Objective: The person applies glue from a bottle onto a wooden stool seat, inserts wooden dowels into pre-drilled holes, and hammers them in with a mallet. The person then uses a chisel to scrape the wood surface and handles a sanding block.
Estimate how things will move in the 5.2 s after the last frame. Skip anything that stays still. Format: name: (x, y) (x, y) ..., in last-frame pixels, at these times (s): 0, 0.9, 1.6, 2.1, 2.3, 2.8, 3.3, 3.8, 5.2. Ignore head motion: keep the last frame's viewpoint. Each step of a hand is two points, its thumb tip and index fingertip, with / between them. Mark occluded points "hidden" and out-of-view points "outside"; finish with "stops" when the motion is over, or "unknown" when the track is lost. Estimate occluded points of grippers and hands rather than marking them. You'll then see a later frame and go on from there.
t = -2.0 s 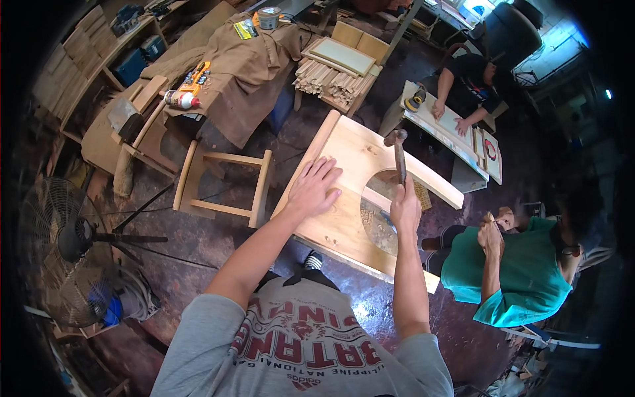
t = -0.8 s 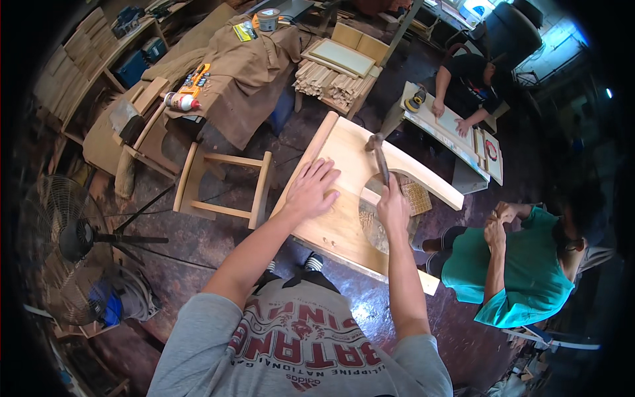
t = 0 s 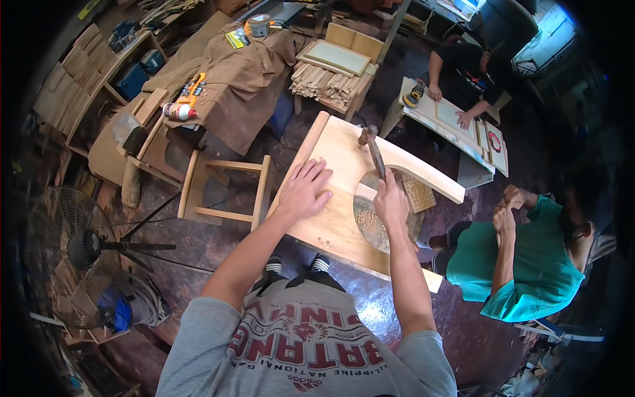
claw hammer: (376, 154) (371, 244) (371, 246) (371, 246) (371, 246) hidden hidden hidden hidden
flush-cut saw with wooden handle: hidden (401, 227) (411, 256) (398, 183) (382, 181) (383, 179) (396, 190) (415, 190) (384, 187)
left hand: (329, 191)/(329, 169) (324, 194)/(321, 172) (325, 193)/(325, 169) (325, 186)/(324, 168) (311, 194)/(306, 178) (279, 202)/(266, 196) (322, 189)/(319, 182) (367, 191)/(364, 203) (283, 191)/(275, 183)
right hand: (383, 182)/(387, 168) (375, 247)/(372, 241) (418, 266)/(416, 262) (406, 207)/(403, 195) (388, 200)/(387, 186) (384, 198)/(384, 182) (413, 214)/(401, 195) (414, 217)/(418, 198) (388, 206)/(390, 190)

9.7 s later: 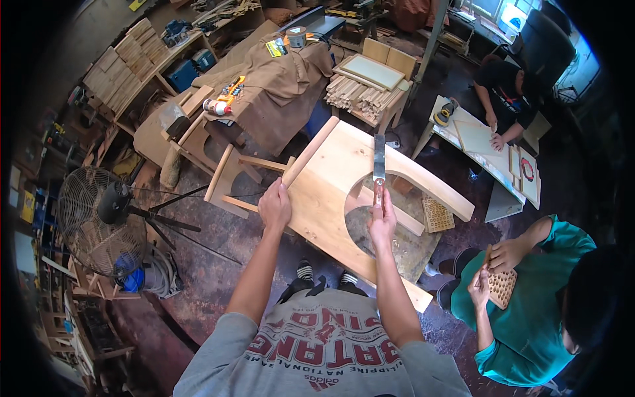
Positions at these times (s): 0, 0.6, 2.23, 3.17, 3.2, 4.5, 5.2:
flush-cut saw with wooden handle: (379, 180) (374, 193) (370, 178) (375, 184) (375, 187) (358, 192) (432, 210)
left hand: (281, 183)/(280, 177) (280, 182)/(279, 176) (280, 182)/(279, 176) (279, 183)/(279, 179) (279, 184)/(279, 179) (279, 184)/(277, 179) (374, 188)/(370, 172)
right hand: (375, 204)/(384, 188) (373, 218)/(382, 202) (374, 202)/(379, 185) (380, 202)/(383, 186) (381, 205)/(384, 188) (368, 212)/(368, 197) (429, 238)/(438, 223)

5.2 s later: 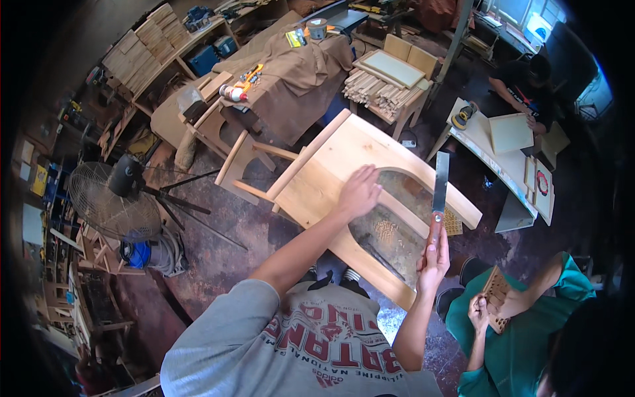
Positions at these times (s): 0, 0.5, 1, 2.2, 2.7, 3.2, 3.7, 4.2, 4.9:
flush-cut saw with wooden handle: (438, 212) (394, 255) (320, 261) (311, 266) (311, 261) (310, 262) (310, 262) (315, 250) (312, 258)
left hand: (381, 184)/(379, 168) (337, 179)/(342, 168) (299, 186)/(291, 159) (304, 189)/(295, 157) (302, 186)/(295, 157) (300, 183)/(294, 155) (300, 181)/(296, 155) (300, 182)/(296, 156) (321, 224)/(322, 219)
right hand: (431, 241)/(443, 227) (385, 287)/(401, 268) (308, 288)/(325, 274) (299, 291)/(315, 277) (298, 286)/(315, 272) (298, 287)/(314, 273) (299, 287)/(315, 274) (307, 273)/(323, 259) (299, 280)/(316, 267)

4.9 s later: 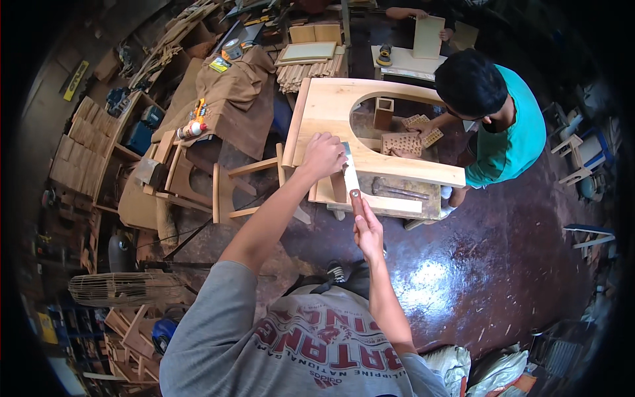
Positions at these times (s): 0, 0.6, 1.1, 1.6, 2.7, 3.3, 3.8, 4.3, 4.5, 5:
flush-cut saw with wooden handle: (354, 190) (353, 186) (353, 194) (351, 191) (344, 190) (344, 183) (343, 180) (343, 179) (347, 198) (351, 192)
left hand: (344, 155)/(342, 151) (343, 157)/(339, 155) (342, 158)/(339, 156) (340, 156)/(337, 156) (341, 113)/(341, 108) (298, 154)/(289, 152) (289, 142)/(287, 149) (287, 144)/(286, 149) stops
right hand: (357, 216)/(362, 198) (357, 210)/(362, 192) (355, 217)/(361, 200) (352, 214)/(358, 196) (345, 215)/(354, 197) (344, 208)/(351, 189) (345, 205)/(351, 186) (346, 203)/(351, 184) (350, 221)/(356, 202) (359, 216)/(361, 197)

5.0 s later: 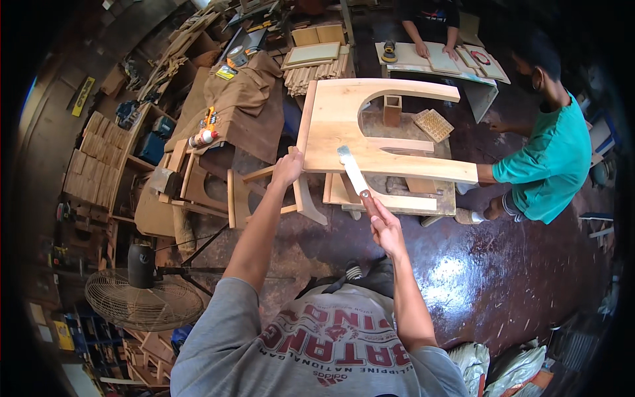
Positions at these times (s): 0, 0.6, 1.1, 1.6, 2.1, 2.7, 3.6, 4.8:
flush-cut saw with wooden handle: (364, 192) (364, 185) (364, 183) (362, 179) (360, 189) (351, 186) (443, 181) (434, 148)
left hand: (298, 149)/(297, 148) (300, 147)/(296, 148) (302, 149)/(298, 151) (304, 149)/(299, 146) (344, 155)/(338, 151) (340, 156)/(334, 156) (360, 114)/(361, 107) (338, 171)/(331, 157)
right hand: (373, 215)/(374, 196) (375, 207)/(374, 189) (374, 205)/(373, 187) (372, 200)/(371, 184) (369, 211)/(371, 193) (358, 211)/(363, 195) (444, 208)/(450, 193) (448, 167)/(443, 160)

